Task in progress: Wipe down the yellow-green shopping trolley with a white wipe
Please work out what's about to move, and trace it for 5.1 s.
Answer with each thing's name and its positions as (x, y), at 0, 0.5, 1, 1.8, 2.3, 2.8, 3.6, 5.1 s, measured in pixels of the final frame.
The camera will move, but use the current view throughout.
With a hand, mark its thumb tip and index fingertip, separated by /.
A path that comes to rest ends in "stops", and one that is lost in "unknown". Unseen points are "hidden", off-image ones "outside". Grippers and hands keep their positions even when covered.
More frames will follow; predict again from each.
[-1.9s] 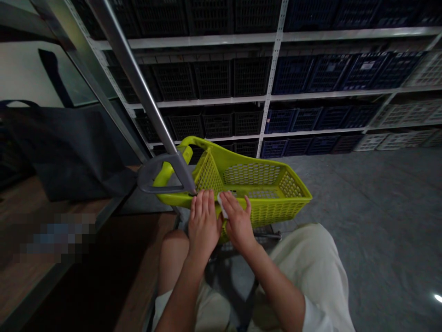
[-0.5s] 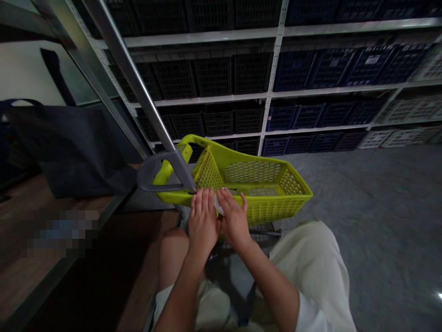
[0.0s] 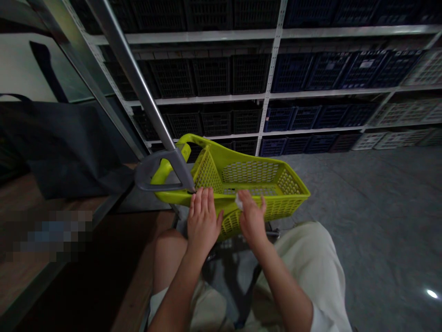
white wipe: (239, 201) (263, 200) (242, 200) (261, 201) (230, 200) (222, 202) (226, 199) (249, 200)
right hand: (245, 212)/(235, 192) (269, 215)/(259, 193) (253, 215)/(241, 193) (269, 214)/(257, 193) (241, 214)/(229, 193) (228, 211)/(217, 191) (236, 213)/(222, 192) (260, 217)/(247, 195)

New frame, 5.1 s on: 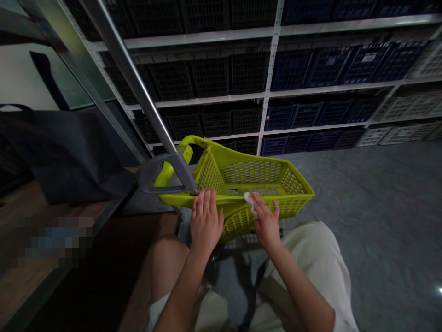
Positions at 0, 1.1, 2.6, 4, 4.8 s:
white wipe: (249, 202) (229, 201) (236, 204) (259, 206) (257, 202)
right hand: (261, 219)/(248, 197) (234, 214)/(223, 195) (245, 213)/(237, 191) (268, 214)/(261, 192) (262, 211)/(256, 192)

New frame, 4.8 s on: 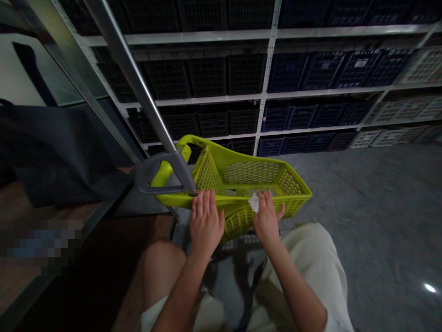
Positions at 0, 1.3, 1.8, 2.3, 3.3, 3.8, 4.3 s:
white wipe: (254, 203) (259, 202) (229, 204) (226, 201) (228, 203) (220, 205) (264, 202)
right hand: (259, 213)/(254, 193) (267, 214)/(257, 195) (240, 214)/(226, 195) (236, 208)/(225, 195) (240, 213)/(226, 197) (233, 211)/(222, 196) (268, 214)/(260, 197)

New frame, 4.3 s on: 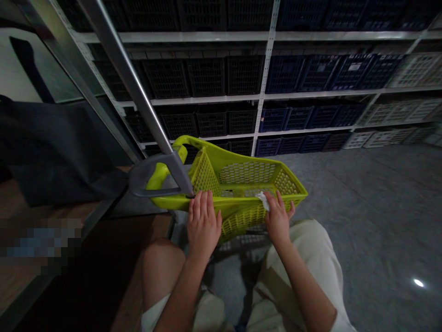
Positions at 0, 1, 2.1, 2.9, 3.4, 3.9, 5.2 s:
yellow-green shopping trolley: (226, 183) (218, 186) (218, 179) stops
white wipe: (263, 200) (210, 212) (281, 204) (283, 203) (279, 203) (255, 201) (282, 196)
left hand: (217, 210)/(210, 191) (206, 214)/(200, 196) (243, 212)/(244, 193) (248, 213)/(245, 192) (246, 212)/(246, 192) (246, 213)/(245, 193) (248, 215)/(246, 194)
right hand: (268, 211)/(259, 195) (221, 216)/(207, 201) (288, 215)/(279, 198) (285, 215)/(280, 197) (287, 214)/(276, 197) (264, 213)/(252, 195) (288, 205)/(283, 192)

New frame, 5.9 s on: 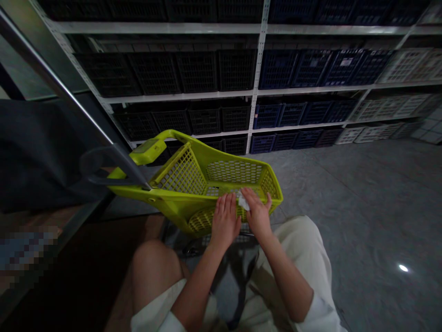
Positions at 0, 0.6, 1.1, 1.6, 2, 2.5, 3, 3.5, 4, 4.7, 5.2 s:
yellow-green shopping trolley: (207, 181) (206, 182) (204, 182) (204, 182) (202, 183) (200, 184) (199, 185) (196, 186) (195, 186) stops
white wipe: (242, 200) (265, 206) (279, 207) (240, 208) (276, 209) (246, 211) (234, 211) (271, 212) (229, 210) (225, 215) (258, 212)
left hand: (238, 216)/(235, 194) (238, 216)/(235, 194) (236, 216)/(234, 195) (233, 217)/(232, 196) (236, 218)/(232, 197) (230, 218)/(227, 198) (228, 218)/(226, 199) (227, 219)/(223, 199) (224, 219)/(221, 200) stops
right hand: (253, 210)/(242, 191) (270, 216)/(262, 195) (284, 220)/(275, 199) (250, 219)/(237, 199) (279, 222)/(272, 201) (257, 224)/(243, 202) (242, 219)/(232, 200) (276, 226)/(267, 204) (241, 226)/(226, 204) (234, 227)/(219, 205) (263, 229)/(253, 205)

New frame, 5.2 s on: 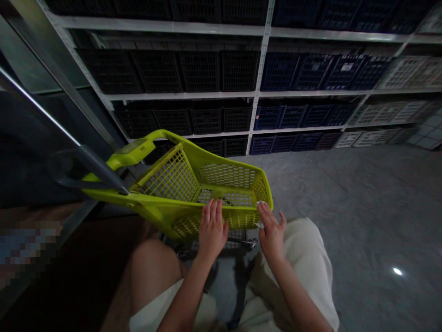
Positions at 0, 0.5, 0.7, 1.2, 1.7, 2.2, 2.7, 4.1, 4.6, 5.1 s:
white wipe: (260, 212) (257, 214) (273, 216) (231, 211) (262, 219) (247, 219) (232, 215) (269, 217) (226, 222) (266, 217)
right hand: (264, 229)/(255, 205) (266, 231)/(255, 207) (278, 232)/(271, 207) (242, 229)/(229, 206) (267, 228)/(258, 205) (258, 231)/(244, 207) (240, 220)/(229, 200) (277, 229)/(265, 204) (233, 222)/(221, 203) (272, 225)/(261, 205)

